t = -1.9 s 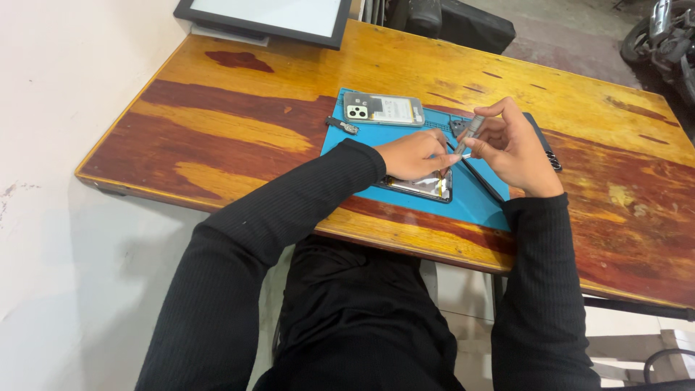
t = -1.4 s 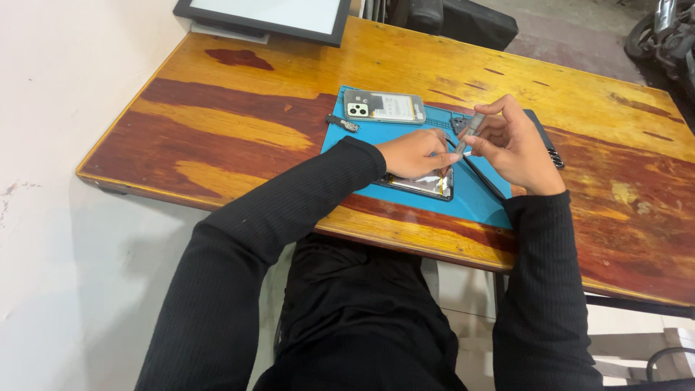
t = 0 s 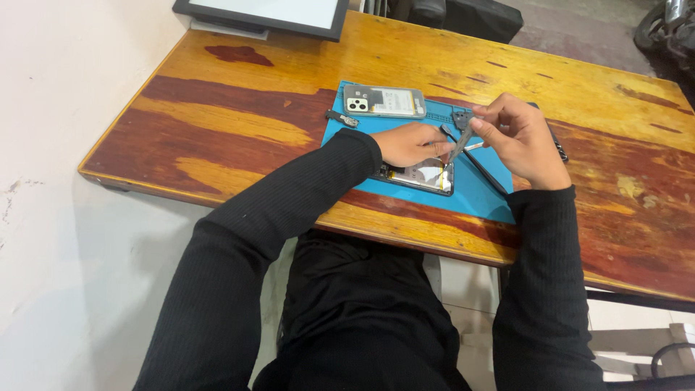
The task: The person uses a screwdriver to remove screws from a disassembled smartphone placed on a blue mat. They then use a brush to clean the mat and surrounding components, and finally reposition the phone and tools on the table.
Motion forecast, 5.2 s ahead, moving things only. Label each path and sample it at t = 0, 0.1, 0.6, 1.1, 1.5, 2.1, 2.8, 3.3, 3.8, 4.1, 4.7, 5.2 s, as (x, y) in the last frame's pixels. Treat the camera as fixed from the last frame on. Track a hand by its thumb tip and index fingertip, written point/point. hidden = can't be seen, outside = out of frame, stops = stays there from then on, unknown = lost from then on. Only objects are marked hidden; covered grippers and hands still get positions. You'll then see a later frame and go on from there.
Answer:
silver precision screwdriver: (463, 140) (461, 140) (462, 139) (463, 139) (462, 140) (481, 144) (484, 143) (473, 113) (355, 63) (350, 69) (348, 76) (344, 61)
opened black smartphone with exposed battery: (416, 176) (415, 175) (415, 176) (415, 176) (414, 175) (415, 174) (412, 174) (405, 170) (405, 170) (405, 170) (401, 168) (412, 162)
black cleaning brush: (480, 167) (480, 167) (480, 167) (480, 167) (480, 167) (480, 167) (480, 167) (480, 167) (480, 167) (487, 148) (424, 131) (422, 136)
thin silver tweezers: (476, 146) (476, 146) (476, 146) (476, 146) (476, 146) (476, 146) (476, 146) (476, 146) (458, 151) (465, 149) (500, 135) (500, 135)
left hand: (451, 148)/(444, 163) (451, 145)/(446, 163) (451, 146)/(444, 163) (452, 147)/(445, 162) (453, 143)/(445, 163) (454, 141)/(444, 163) (449, 140)/(440, 161) (449, 128)/(443, 132) (339, 62)/(340, 59) (335, 67)/(335, 65) (336, 79)/(333, 74) (374, 81)/(367, 67)
right hand: (474, 123)/(485, 124) (475, 124)/(482, 122) (472, 123)/(481, 124) (474, 119)/(481, 119) (474, 119)/(481, 117) (463, 145)/(461, 132) (469, 155)/(468, 151) (456, 109)/(463, 114) (458, 158)/(468, 156) (468, 141)/(462, 143) (415, 184)/(414, 147) (415, 185)/(416, 143)

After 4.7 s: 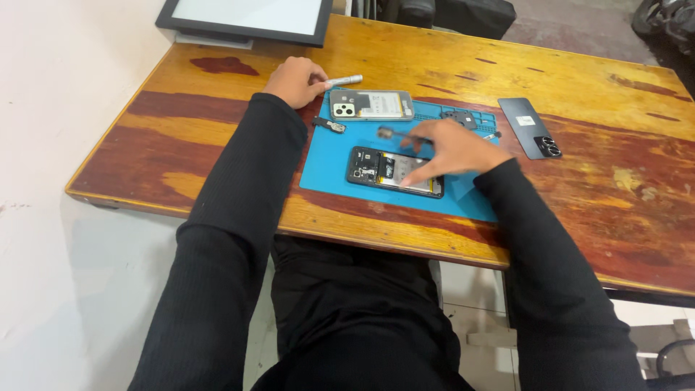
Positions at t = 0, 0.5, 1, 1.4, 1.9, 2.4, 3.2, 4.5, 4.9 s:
silver precision screwdriver: (340, 81) (335, 66) (330, 51) (317, 45) (327, 57) (353, 77) (304, 105) (262, 106) (262, 106)
opened black smartphone with exposed battery: (395, 172) (406, 165) (423, 148) (423, 150) (420, 156) (421, 161) (415, 161) (427, 156) (433, 120)
black cleaning brush: (408, 137) (406, 142) (428, 125) (430, 129) (421, 134) (418, 140) (421, 145) (435, 131) (460, 103)
left hand: (328, 85)/(325, 80) (365, 85)/(358, 72) (333, 62)/(332, 62) (313, 64)/(300, 54) (305, 68)/(306, 67) (332, 57)/(335, 60) (323, 73)/(314, 85) (326, 78)/(310, 88) (338, 51)/(325, 64)
right hand: (410, 187)/(408, 150) (410, 188)/(410, 146) (424, 170)/(430, 125) (425, 171)/(429, 131) (423, 175)/(425, 137) (423, 180)/(428, 143) (417, 182)/(424, 144) (418, 148)/(433, 146) (436, 108)/(450, 116)

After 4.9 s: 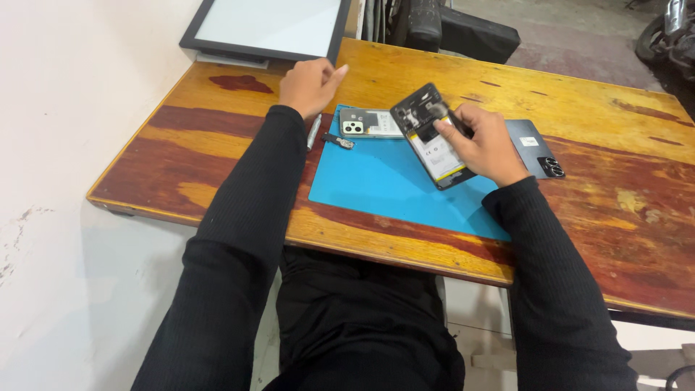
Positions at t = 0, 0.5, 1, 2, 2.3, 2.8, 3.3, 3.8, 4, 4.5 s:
opened black smartphone with exposed battery: (434, 137) (415, 136) (300, 72) (284, 89) stops
black cleaning brush: (457, 123) (446, 116) (419, 132) (416, 144) (399, 161) (395, 159) (422, 146) (434, 143) (410, 157) (427, 145)
left hand: (344, 71)/(332, 83) (416, 109)/(438, 109) (298, 43)/(308, 45) (283, 62)/(296, 69) (282, 61)/(297, 70) (280, 57)/(297, 71) stops
right hand: (438, 126)/(451, 133) (428, 121)/(421, 129) (425, 140)/(421, 132) (423, 154)/(409, 140) (398, 166)/(392, 158) (403, 163)/(407, 166) (429, 141)/(437, 148) (444, 134)/(451, 142) (419, 147)/(428, 158) (437, 134)/(447, 147)

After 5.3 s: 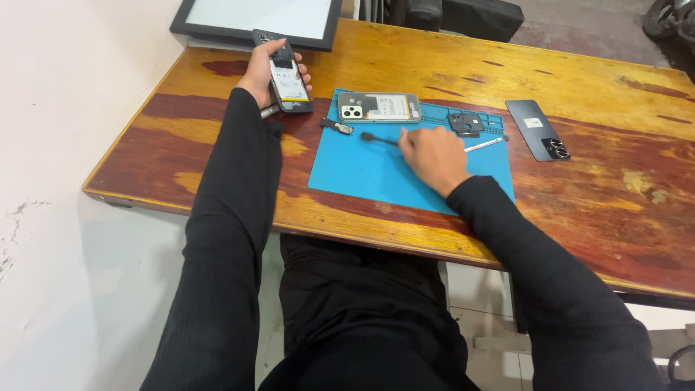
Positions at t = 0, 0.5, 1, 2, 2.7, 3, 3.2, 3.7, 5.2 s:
black cleaning brush: (393, 142) (410, 132) (397, 126) (352, 156) (359, 171) (334, 163) (308, 164) (322, 140) (377, 129)
right hand: (400, 132)/(413, 148) (417, 120)/(430, 136) (390, 134)/(405, 128) (369, 166)/(351, 153) (367, 180)/(360, 169) (338, 173)/(335, 154) (322, 167)/(316, 160) (340, 147)/(339, 139) (380, 137)/(389, 131)

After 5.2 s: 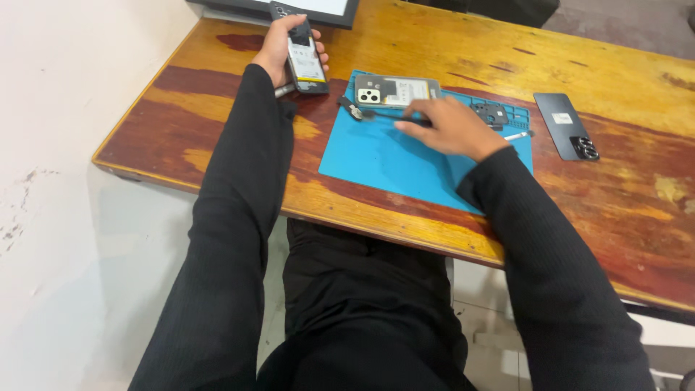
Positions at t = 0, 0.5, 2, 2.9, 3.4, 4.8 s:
black cleaning brush: (399, 117) (396, 164) (423, 130) (404, 135) (433, 133) (502, 140)
right hand: (401, 126)/(410, 120) (411, 168)/(402, 165) (430, 141)/(407, 125) (415, 141)/(399, 132) (452, 147)/(431, 136) (521, 124)/(533, 132)

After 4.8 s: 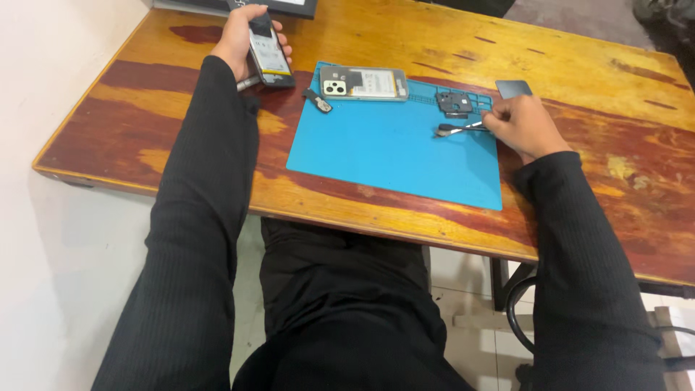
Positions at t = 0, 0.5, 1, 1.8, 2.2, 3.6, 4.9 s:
black cleaning brush: (469, 129) (462, 151) (450, 135) (441, 153) (447, 128) (420, 138) (411, 130)
thin silver tweezers: (467, 127) (472, 129) (449, 138) stops
right hand: (486, 113)/(498, 120) (469, 139)/(498, 143) (471, 139)/(461, 137) (468, 157)/(453, 152) (465, 129)/(464, 145) (444, 127)/(453, 140) (430, 118)/(443, 133)

